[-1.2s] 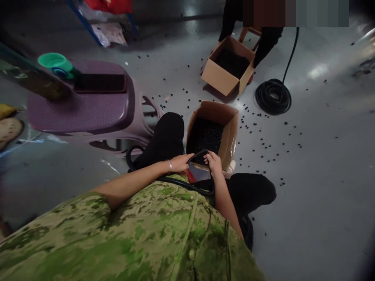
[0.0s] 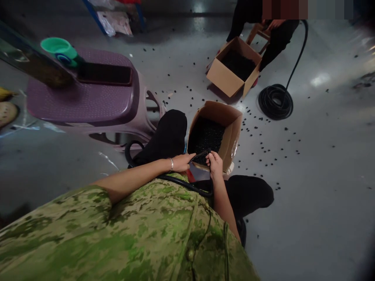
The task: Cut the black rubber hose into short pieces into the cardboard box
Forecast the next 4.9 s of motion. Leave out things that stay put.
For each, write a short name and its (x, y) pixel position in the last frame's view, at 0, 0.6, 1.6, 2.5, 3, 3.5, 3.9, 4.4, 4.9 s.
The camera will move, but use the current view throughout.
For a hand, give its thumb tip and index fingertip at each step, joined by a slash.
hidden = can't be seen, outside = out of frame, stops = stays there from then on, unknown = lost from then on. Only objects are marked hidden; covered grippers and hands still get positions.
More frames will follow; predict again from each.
left hand: (188, 167)/(197, 156) (189, 167)/(197, 155) (192, 161)/(197, 155) (192, 160)/(196, 155) (191, 159)/(194, 154) (192, 161)/(192, 155) (191, 157)/(191, 154) (188, 156)/(188, 154) (187, 159)/(188, 156)
right hand: (209, 154)/(208, 152) (206, 155)/(203, 153) (198, 158)/(195, 159) (203, 156)/(201, 154) unknown

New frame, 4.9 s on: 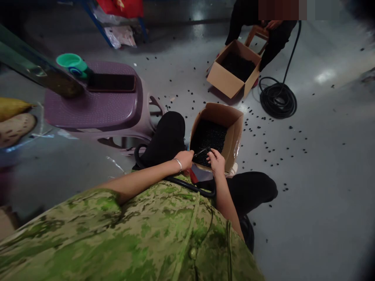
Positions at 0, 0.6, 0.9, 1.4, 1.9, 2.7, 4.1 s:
left hand: (189, 161)/(191, 158) (190, 163)/(193, 159) (191, 164)/(193, 160) (191, 165)/(193, 160) (191, 165)/(193, 160) (199, 160)/(194, 159) (193, 161)/(193, 157)
right hand: (209, 152)/(209, 149) (209, 153)/(208, 150) (208, 154)/(207, 151) (208, 154)/(207, 151) (206, 156)/(205, 153) (208, 153)/(204, 155) (209, 155)/(209, 152)

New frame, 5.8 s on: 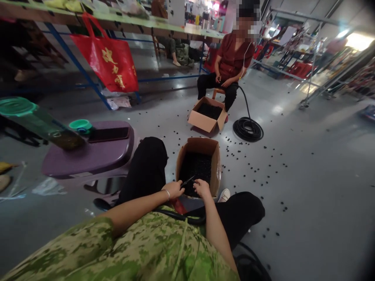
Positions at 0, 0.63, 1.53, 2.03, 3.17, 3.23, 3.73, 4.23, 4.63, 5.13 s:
long black rubber hose: (180, 218) (176, 224) (179, 219) (179, 227) (180, 221) (180, 221) (183, 220) stops
left hand: (184, 189)/(181, 187) (181, 177)/(179, 190) (181, 180)/(178, 189) (182, 184)/(178, 188) (176, 192)/(178, 190) (176, 191)/(178, 190) (178, 192)/(179, 189) stops
right hand: (194, 185)/(192, 182) (182, 195)/(180, 194) (190, 187)/(190, 186) (195, 185)/(195, 183) (193, 177)/(193, 177) (193, 177)/(193, 177) (194, 177)/(194, 177) (194, 178)/(194, 178) (194, 178)/(194, 178) (192, 181)/(191, 180)

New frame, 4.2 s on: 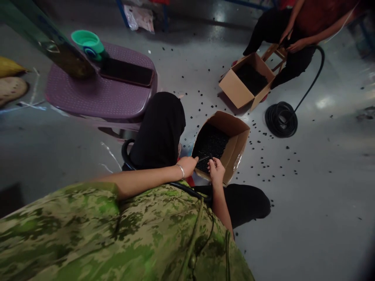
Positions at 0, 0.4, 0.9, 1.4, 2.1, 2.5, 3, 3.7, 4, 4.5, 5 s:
left hand: (191, 168)/(197, 161) (191, 169)/(196, 162) (192, 169)/(196, 162) (194, 168)/(194, 164) (201, 167)/(196, 162) (199, 165)/(195, 163) (193, 167)/(197, 160) (201, 165)/(200, 157) (201, 164)/(199, 157) (199, 165)/(199, 157) (196, 165)/(198, 158)

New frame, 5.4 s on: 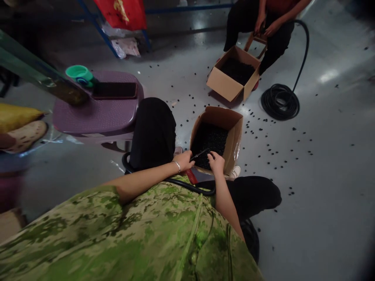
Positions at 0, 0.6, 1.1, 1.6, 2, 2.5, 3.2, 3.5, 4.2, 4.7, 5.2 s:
right hand: (209, 154)/(208, 151) (210, 153)/(210, 151) (210, 154)/(210, 151) (210, 154)/(211, 152) (209, 155)/(211, 153) (210, 156)/(212, 154) (207, 160)/(209, 157) (207, 159)/(209, 157) (205, 161)/(205, 159) (212, 158)/(211, 156) (211, 156)/(211, 155)

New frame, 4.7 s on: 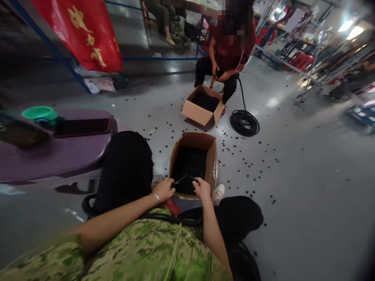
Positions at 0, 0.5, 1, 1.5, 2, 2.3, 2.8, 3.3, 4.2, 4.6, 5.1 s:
right hand: (194, 182)/(193, 179) (193, 179)/(194, 178) (192, 178)/(192, 178) (191, 177)/(191, 177) (191, 177)/(190, 176) (191, 177)/(190, 176) (190, 178)/(189, 178) (189, 180)/(189, 179) (187, 182)/(185, 182) stops

